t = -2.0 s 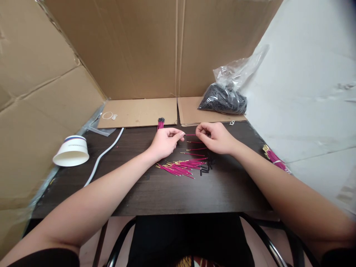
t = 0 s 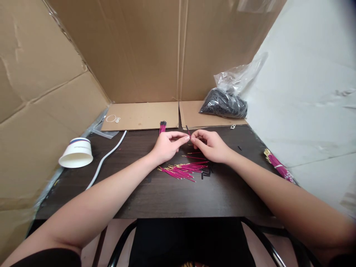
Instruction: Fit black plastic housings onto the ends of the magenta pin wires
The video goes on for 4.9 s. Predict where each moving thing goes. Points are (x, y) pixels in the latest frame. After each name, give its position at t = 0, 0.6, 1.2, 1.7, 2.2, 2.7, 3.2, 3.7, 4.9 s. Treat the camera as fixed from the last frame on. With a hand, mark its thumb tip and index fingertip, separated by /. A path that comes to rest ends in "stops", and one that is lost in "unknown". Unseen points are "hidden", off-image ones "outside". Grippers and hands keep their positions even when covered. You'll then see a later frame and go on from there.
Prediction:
magenta pin wire: (190, 136) (167, 129) (160, 132) (162, 133) hidden hidden hidden hidden hidden
magenta pin wire: (194, 145) (194, 145) (194, 145) (194, 145) (196, 145) (196, 139) (199, 133) stops
black plastic housing: (187, 128) (161, 119) (160, 122) hidden hidden hidden hidden hidden hidden
left hand: (189, 139)/(189, 138) (166, 127)/(166, 132) (160, 130)/(159, 131) (162, 131)/(159, 133) (166, 129)/(163, 131) (188, 152)/(185, 153) (201, 171)/(203, 171) (202, 178)/(203, 181) (182, 136)/(182, 138)
right hand: (191, 139)/(193, 143) (192, 145)/(192, 145) (192, 146)/(192, 145) (194, 146)/(194, 147) (195, 145)/(197, 147) (195, 140)/(195, 142) (195, 134)/(195, 134) (195, 135)/(196, 137) (194, 136)/(194, 140)

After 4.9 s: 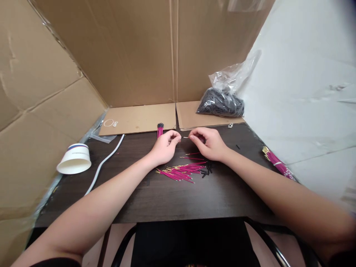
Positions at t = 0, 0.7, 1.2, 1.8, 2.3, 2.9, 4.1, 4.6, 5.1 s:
magenta pin wire: (192, 137) (192, 140) (190, 141) (188, 143) (186, 136) (189, 141) (161, 133) hidden hidden
black plastic housing: (181, 137) (183, 140) (184, 141) (184, 143) (183, 137) (189, 130) (161, 126) hidden hidden
left hand: (180, 137)/(180, 140) (182, 141)/(181, 143) (182, 141)/(182, 144) (183, 142)/(183, 144) (181, 139)/(182, 139) (190, 145)/(189, 150) (162, 136)/(159, 141) (163, 136)/(161, 140) (176, 143)/(172, 146)
right hand: (191, 137)/(191, 141) (193, 140)/(192, 143) (191, 142)/(191, 145) (190, 142)/(190, 145) (191, 135)/(191, 138) (187, 136)/(186, 141) (189, 146)/(192, 147) (191, 153)/(193, 151) (192, 151)/(194, 153)

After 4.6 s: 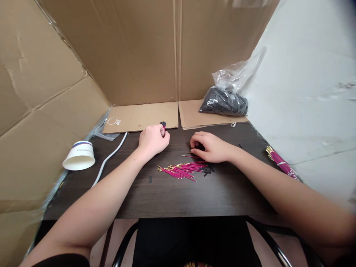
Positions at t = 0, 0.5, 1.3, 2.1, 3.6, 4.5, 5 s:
magenta pin wire: (194, 153) (195, 151) (204, 133) (199, 139) (192, 137) stops
left hand: (165, 134)/(163, 138) (178, 141)/(174, 144) (182, 146)/(178, 148) (187, 147)/(185, 147) (186, 134)/(185, 138) (187, 135)/(187, 137) (188, 136)/(188, 138)
right hand: (193, 151)/(195, 150) (194, 150)/(196, 151) (201, 134)/(200, 133) (199, 141)/(201, 145) (192, 137)/(193, 141) stops

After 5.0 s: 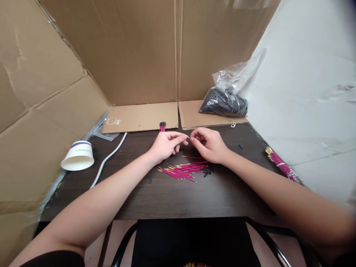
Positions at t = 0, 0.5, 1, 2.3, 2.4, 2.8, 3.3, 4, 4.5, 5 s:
magenta pin wire: (191, 138) (190, 138) (189, 139) (191, 138) (191, 137) (191, 138) (173, 131) (165, 132) hidden hidden
magenta pin wire: (194, 157) (194, 157) (194, 157) (194, 157) (194, 157) (194, 157) (194, 157) (194, 157) (192, 158) (220, 138)
black plastic housing: (188, 136) (188, 137) (188, 138) (191, 129) (192, 128) (193, 129) (174, 123) (166, 125) hidden hidden
left hand: (189, 136)/(188, 139) (189, 136)/(188, 138) (189, 137)/(189, 141) (192, 145)/(190, 142) (193, 146)/(191, 144) (192, 145)/(191, 148) (174, 136)/(172, 141) (166, 135)/(164, 140) (170, 135)/(167, 141) (176, 139)/(172, 144)
right hand: (192, 139)/(193, 142) (191, 139)/(192, 142) (190, 141)/(192, 142) (189, 136)/(191, 138) (189, 136)/(191, 138) (189, 136)/(190, 139) (188, 142)/(188, 143) (187, 148)/(189, 149) (190, 156)/(194, 158) (221, 139)/(217, 138)

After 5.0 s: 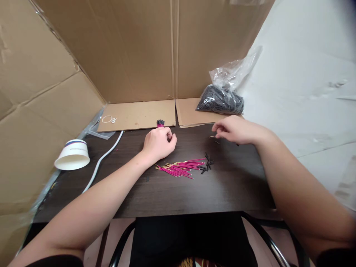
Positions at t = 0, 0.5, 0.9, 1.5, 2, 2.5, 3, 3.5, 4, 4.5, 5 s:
magenta pin wire: (217, 136) (241, 143) (233, 139) (225, 134) (223, 146) (216, 145) (220, 144) (222, 142) (223, 141) (219, 140) (189, 142)
black plastic housing: (238, 144) (238, 144) (238, 144) (238, 144) (238, 144) (238, 144) (238, 144) (238, 144) (217, 140) (207, 132) hidden
left hand: (173, 136)/(169, 142) (175, 138)/(171, 144) (178, 140)/(173, 145) (181, 144)/(176, 148) (181, 144)/(176, 148) (183, 145)/(178, 149) (182, 145)/(179, 149) (183, 146)/(179, 149) (183, 146)/(178, 149) (183, 146)/(179, 149) (190, 144)/(189, 148)
right hand: (218, 136)/(214, 135) (233, 150)/(241, 145) (232, 142)/(234, 144) (226, 136)/(227, 138) (226, 149)/(228, 149) (217, 146)/(222, 148) (222, 147)/(224, 148) (223, 146)/(227, 146) (221, 145)/(226, 145) (219, 143)/(223, 144) (191, 143)/(191, 146)

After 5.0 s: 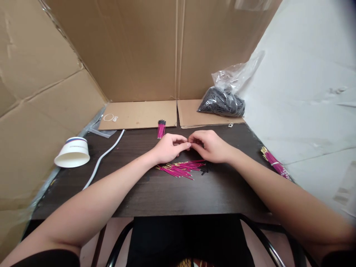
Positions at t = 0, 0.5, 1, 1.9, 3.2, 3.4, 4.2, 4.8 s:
magenta pin wire: (190, 143) (188, 139) (192, 135) (191, 137) (191, 139) (191, 139) (189, 139) (191, 132)
black plastic housing: hidden hidden hidden (184, 136) (187, 139) (187, 139) (186, 139) (187, 128)
left hand: (191, 145)/(190, 149) (190, 141)/(189, 143) (185, 136)/(183, 136) (185, 138)/(185, 136) (187, 141)/(186, 139) stops
right hand: (192, 144)/(192, 147) (186, 140)/(189, 141) (188, 136)/(189, 137) (191, 137)/(191, 140) (190, 140)/(191, 142) (190, 140)/(191, 142) (190, 141)/(190, 143) (190, 134)/(192, 138)

